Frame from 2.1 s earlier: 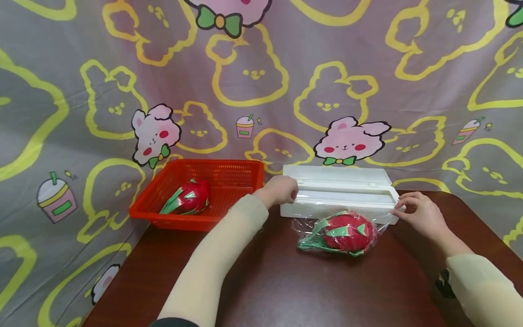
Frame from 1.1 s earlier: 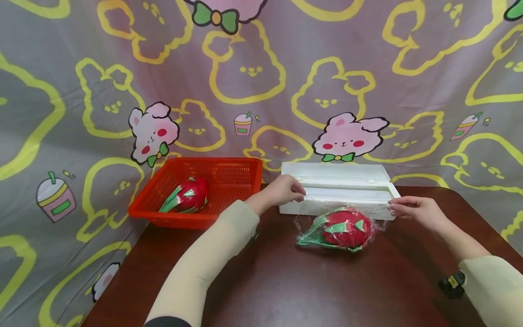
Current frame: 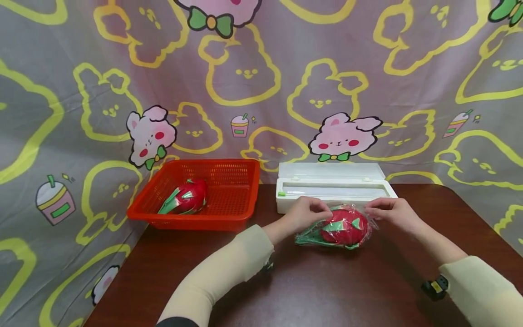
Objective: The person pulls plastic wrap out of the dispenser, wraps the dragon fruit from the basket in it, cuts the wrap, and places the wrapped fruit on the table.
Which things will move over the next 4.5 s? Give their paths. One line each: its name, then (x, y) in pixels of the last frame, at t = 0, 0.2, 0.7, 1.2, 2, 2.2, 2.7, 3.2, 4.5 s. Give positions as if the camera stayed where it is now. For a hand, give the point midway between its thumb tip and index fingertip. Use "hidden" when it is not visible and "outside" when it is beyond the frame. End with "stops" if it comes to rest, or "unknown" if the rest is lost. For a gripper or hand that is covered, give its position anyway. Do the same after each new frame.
clear plastic wrap sheet: (346, 221) (347, 222) (347, 225) (346, 226) (350, 226) (352, 227) (350, 227) (348, 227) (342, 232)
left hand: (332, 217) (335, 221) (339, 223) (341, 224) (340, 225) (340, 227) (339, 226) (339, 223) (338, 222)
right hand: (367, 210) (362, 213) (360, 217) (360, 223) (366, 213) (367, 207) (354, 204) (358, 209) (351, 220)

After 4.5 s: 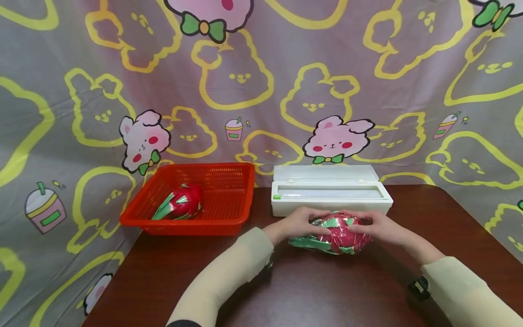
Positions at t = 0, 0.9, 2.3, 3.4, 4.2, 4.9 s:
red dragon fruit with green leaves: (337, 233) (337, 234) (333, 238) (332, 239) (325, 244) (320, 243)
clear plastic wrap sheet: (337, 233) (337, 234) (333, 238) (332, 239) (325, 244) (320, 243)
left hand: (332, 223) (308, 233) (326, 233) (324, 231) (306, 235) (282, 243)
right hand: (346, 222) (346, 218) (360, 223) (364, 232) (331, 228) (329, 235)

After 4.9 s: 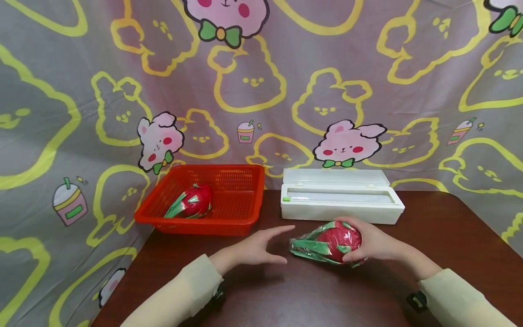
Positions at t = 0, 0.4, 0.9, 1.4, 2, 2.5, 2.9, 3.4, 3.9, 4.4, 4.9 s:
red dragon fruit with green leaves: (333, 243) (337, 243) (379, 238) (432, 243) (468, 249) (474, 246) (480, 244) stops
clear plastic wrap sheet: (333, 243) (337, 243) (379, 238) (432, 243) (468, 249) (474, 246) (480, 244) stops
left hand: (291, 244) (292, 242) (302, 237) (311, 221) (322, 225) (316, 222) (313, 212) (309, 197) (301, 200) (299, 197) (299, 195)
right hand: (339, 239) (342, 238) (384, 235) (436, 239) (475, 241) unknown

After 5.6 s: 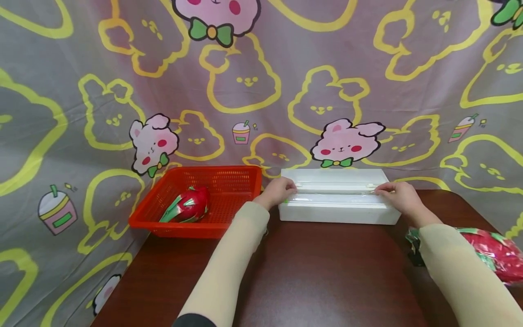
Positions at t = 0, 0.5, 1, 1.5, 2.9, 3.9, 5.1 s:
clear plastic wrap sheet: (336, 195) (337, 193) (337, 188) (340, 182) (346, 167) (350, 154) (357, 139)
left hand: (297, 192) (298, 188) (296, 179) (296, 169) (298, 139) (300, 115) (301, 80)
right hand: (377, 193) (378, 186) (383, 176) (387, 166) (401, 138) (414, 114) (436, 76)

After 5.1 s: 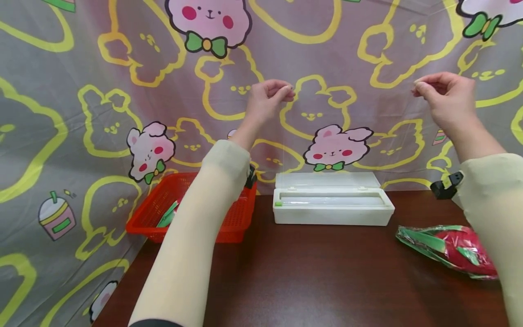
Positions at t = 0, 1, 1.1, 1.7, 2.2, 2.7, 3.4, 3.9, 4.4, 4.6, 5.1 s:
clear plastic wrap sheet: (345, 143) (348, 130) (348, 129) (351, 141) (353, 157) (352, 189) (344, 227) (341, 247) (344, 270) (343, 273) (344, 275)
left hand: (291, 88) (289, 65) (290, 65) (295, 89) (295, 113) (288, 161) (289, 209) (294, 262) (291, 313) (290, 324) outside
right hand: (414, 84) (431, 55) (433, 54) (446, 75) (451, 102) (457, 156) (431, 217) (419, 265) (421, 312) (418, 322) outside

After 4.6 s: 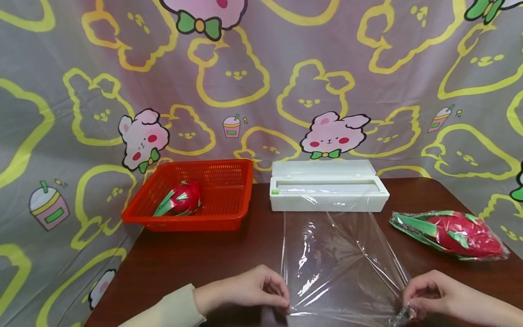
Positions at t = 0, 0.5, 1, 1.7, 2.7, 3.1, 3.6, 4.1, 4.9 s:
left hand: (288, 309) (288, 325) outside outside outside (290, 326) (290, 274) (285, 274) (279, 262)
right hand: (411, 305) (408, 317) (410, 324) outside (414, 320) (396, 285) (377, 257) (383, 268) (386, 272)

